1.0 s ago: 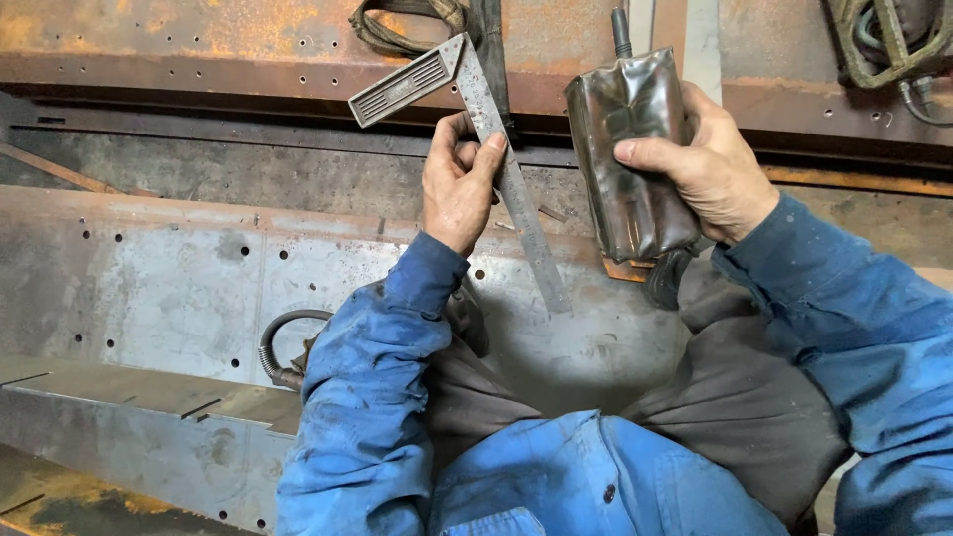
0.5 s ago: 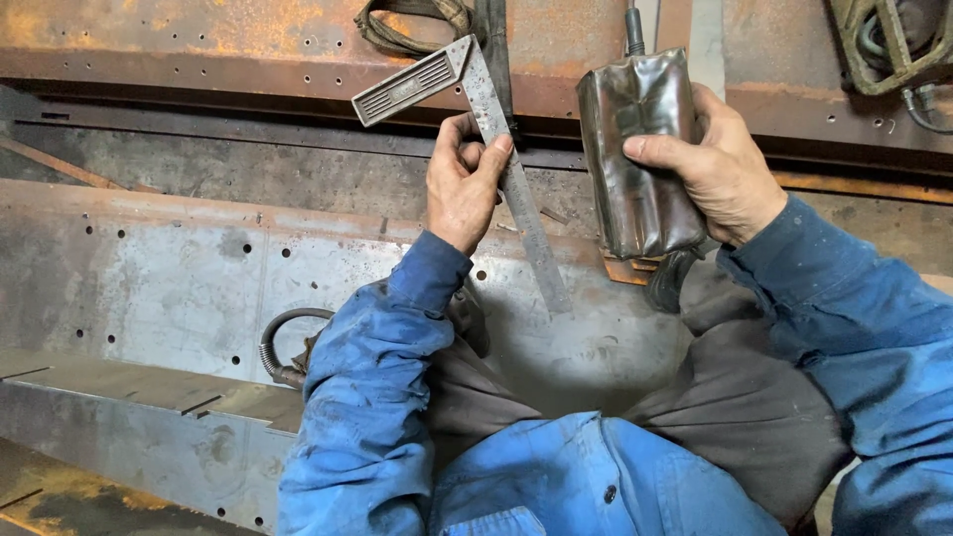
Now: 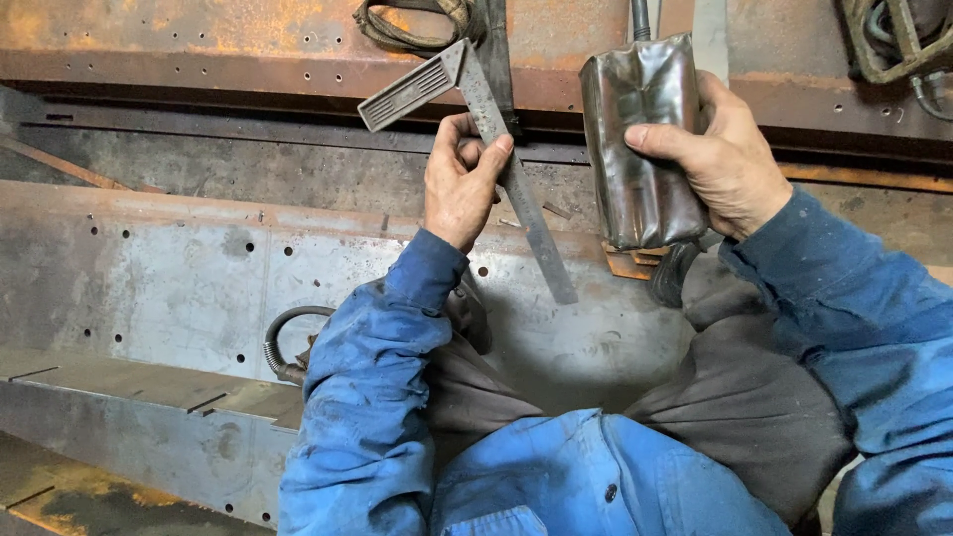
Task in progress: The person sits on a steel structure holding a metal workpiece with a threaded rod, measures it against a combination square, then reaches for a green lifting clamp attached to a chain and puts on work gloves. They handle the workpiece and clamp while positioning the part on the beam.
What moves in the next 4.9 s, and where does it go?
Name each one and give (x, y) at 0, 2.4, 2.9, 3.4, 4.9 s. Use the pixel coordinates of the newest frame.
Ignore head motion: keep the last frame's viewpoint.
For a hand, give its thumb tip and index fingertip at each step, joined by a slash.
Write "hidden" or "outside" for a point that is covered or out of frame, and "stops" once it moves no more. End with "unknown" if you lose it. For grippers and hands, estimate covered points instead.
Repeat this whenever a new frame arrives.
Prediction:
metal try square: (482, 107) hidden hidden hidden (505, 85)
plastic-wrapped box with rod antenna: (643, 144) hidden hidden hidden (687, 172)

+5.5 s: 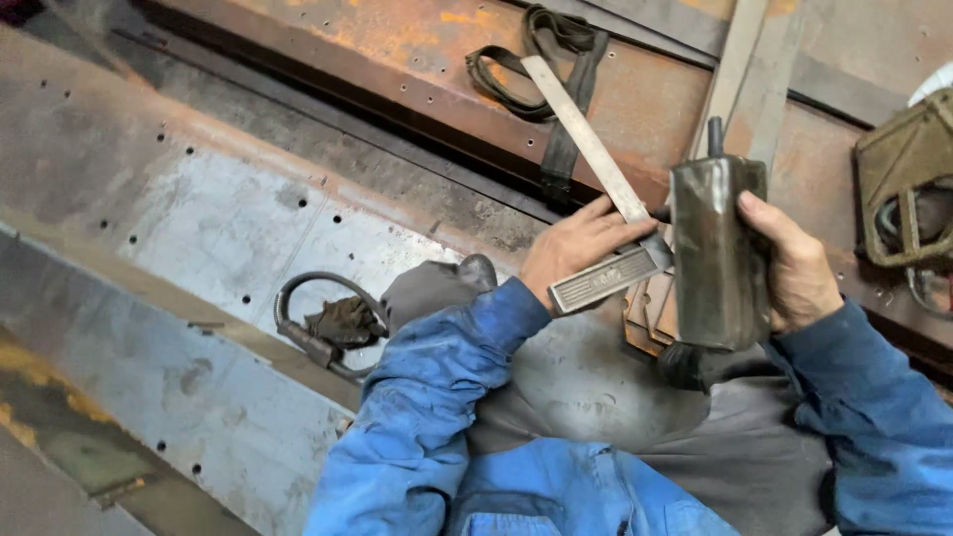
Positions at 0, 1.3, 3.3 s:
metal try square: (614, 182) (312, 139) (310, 310)
plastic-wrapped box with rod antenna: (718, 253) (401, 213) (395, 305)
left hand: (629, 266)/(651, 218) (359, 321)/(345, 321) outside
right hand: (752, 198)/(704, 204) (386, 174)/(373, 191) (366, 295)/(365, 299)

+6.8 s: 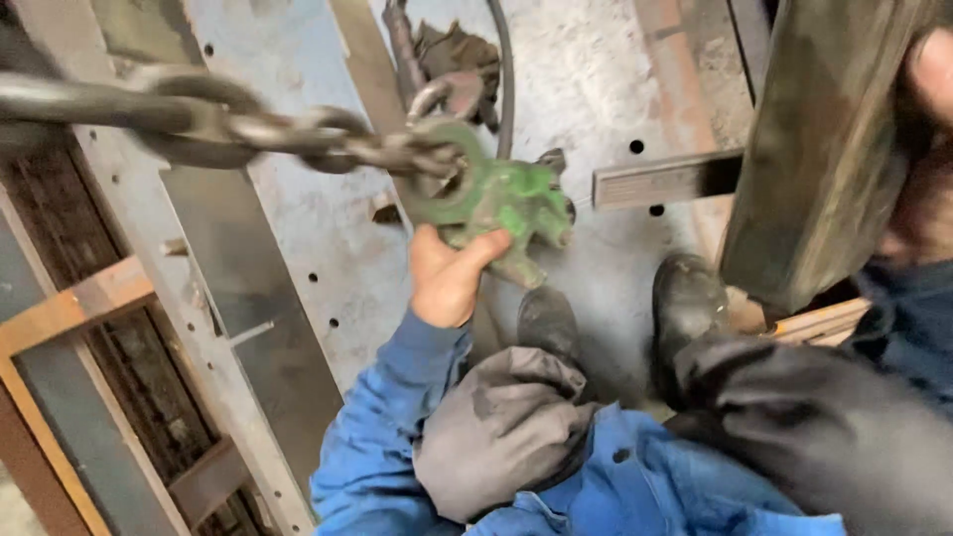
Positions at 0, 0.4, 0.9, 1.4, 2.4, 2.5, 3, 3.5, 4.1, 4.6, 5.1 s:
metal try square: (670, 182) (692, 200) (649, 210) (680, 70) (639, 100) (638, 98) (658, 116) (588, 103) (635, 143) stops
plastic-wrapped box with rod antenna: (819, 149) outside (855, 160) (691, 186) (670, 190) (670, 185) (668, 192) (606, 195) (627, 196) stops
green lifting clamp on chain: (503, 205) (694, 117) (611, 106) (537, 104) (518, 110) (517, 115) (538, 106) stops
dark work glove: (459, 63) (459, 63) (459, 63) (459, 63) (459, 63) (459, 63) (459, 63) (459, 63) (459, 63) (444, 24) (492, 2)
left hand: (497, 233)/(484, 187) (636, 165)/(615, 137) (596, 150)/(564, 119) (548, 154)/(528, 144) (529, 164)/(480, 161) (529, 174)/(476, 167) (637, 203)/(643, 205) (602, 201)/(590, 199) (548, 163)/(526, 130) (470, 42)/(440, 38) (490, 20)/(470, 26)
right hand: outside/(933, 36) outside (925, 104)/(854, 97) (704, 143)/(688, 136) (679, 158)/(675, 149) (683, 151)/(673, 142) (682, 183)/(685, 152) (712, 198)/(718, 172) (659, 192)/(652, 170) (676, 148)/(672, 131) (730, 152)/(719, 139)

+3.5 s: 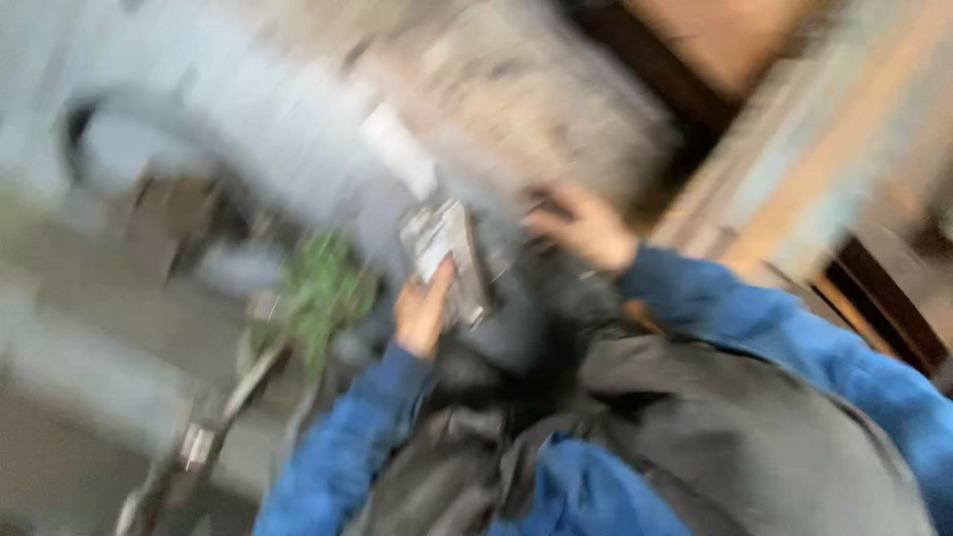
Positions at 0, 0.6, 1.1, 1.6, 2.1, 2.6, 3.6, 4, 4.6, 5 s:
metal try square: (405, 156) (531, 279) stops
dark work glove: (179, 216) (179, 216) (207, 182) (249, 132) (443, 142) (470, 174) (445, 126) (455, 152) (455, 173) (465, 151)
left hand: (447, 265)/(442, 261) (359, 289)/(329, 259) (243, 185)/(216, 192) (257, 148)/(242, 161) (402, 168)/(371, 127) (448, 195)/(411, 162) (502, 199)/(486, 192) (520, 208)/(492, 207) (523, 220)/(501, 222) (523, 217)/(501, 217)
right hand: (531, 222)/(526, 193) (489, 235)/(475, 213) (475, 198)/(468, 176) (522, 177)/(511, 164) (551, 92)/(532, 89) (501, 159)/(500, 147) (512, 138)/(491, 118) (483, 138)/(462, 128) (461, 147)/(428, 143) (427, 101)/(368, 73)

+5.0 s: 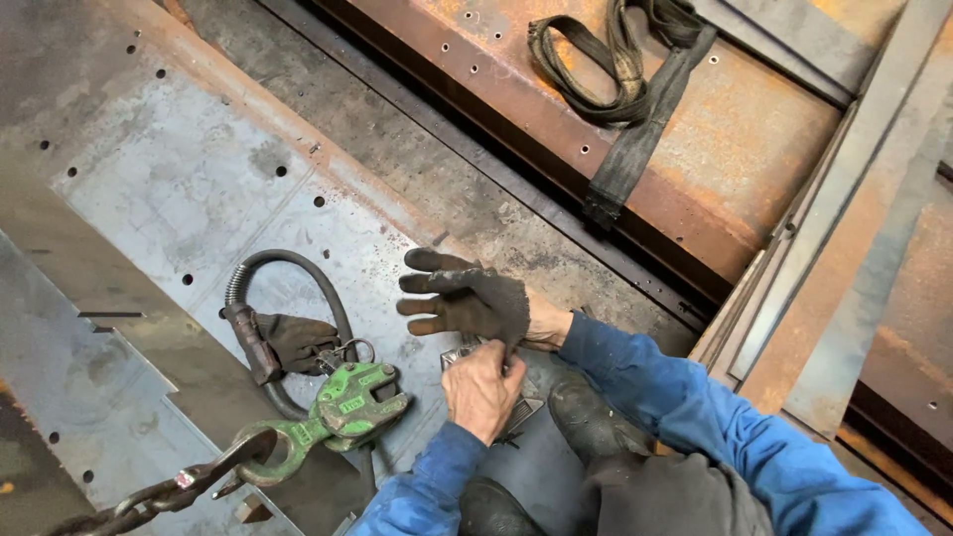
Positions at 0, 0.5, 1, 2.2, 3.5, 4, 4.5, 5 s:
dark work glove: (295, 341) (295, 341) (295, 341) (295, 341) (438, 279) (478, 315) (465, 269) (474, 288)
left hand: (516, 358)/(500, 359) (536, 367)/(512, 380) (510, 348)/(476, 331) (324, 301)/(325, 285) (369, 277)/(377, 264) (481, 322)/(472, 292) (477, 308)/(481, 297) (452, 296)/(449, 292)
right hand: (445, 272)/(409, 260) (443, 282)/(391, 318) (489, 349)/(477, 326) (455, 305)/(447, 307) (487, 275)/(479, 272) (496, 313)/(476, 298) (485, 303)/(493, 267) (510, 300)/(512, 291)

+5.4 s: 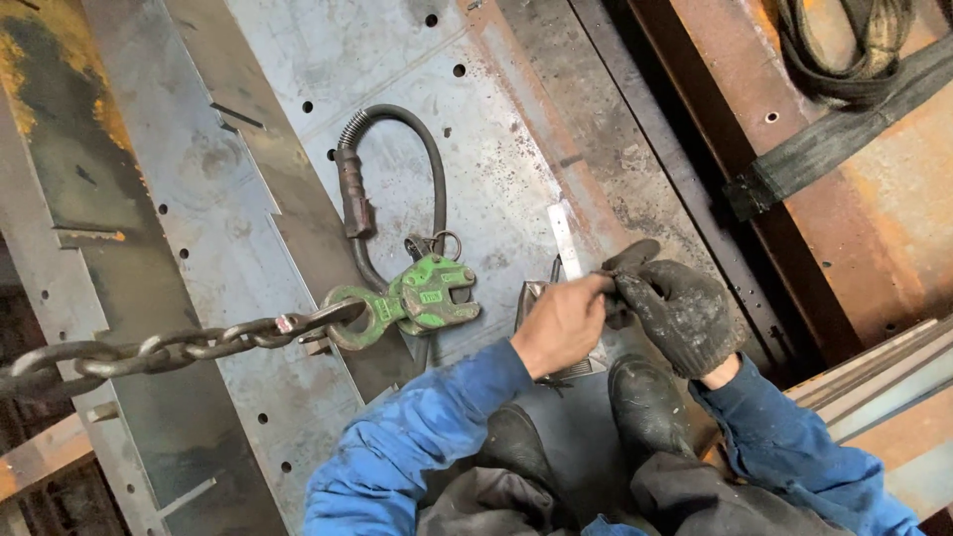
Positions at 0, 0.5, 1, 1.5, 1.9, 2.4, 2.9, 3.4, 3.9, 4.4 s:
dark work glove: (625, 271) (592, 248) (600, 262) (577, 262) (601, 270) (583, 264) (548, 245) (545, 246) (541, 253) (533, 244)
left hand: (597, 300)/(606, 287) (582, 265)/(578, 261) (584, 286)/(586, 281) (583, 271)/(590, 255) (596, 287)/(608, 281) (590, 285)/(603, 266) (595, 294)/(592, 282) (582, 302)/(579, 296) (582, 239)/(591, 193) (536, 208)/(533, 169)
right hand: (629, 288)/(629, 271) (586, 311)/(594, 302) (565, 333)/(574, 321) (549, 360)/(559, 350) (553, 350)/(557, 339) (559, 367)/(561, 353) (558, 302)/(564, 265) (571, 305)/(558, 266) (560, 315)/(551, 294) (540, 325)/(545, 315)

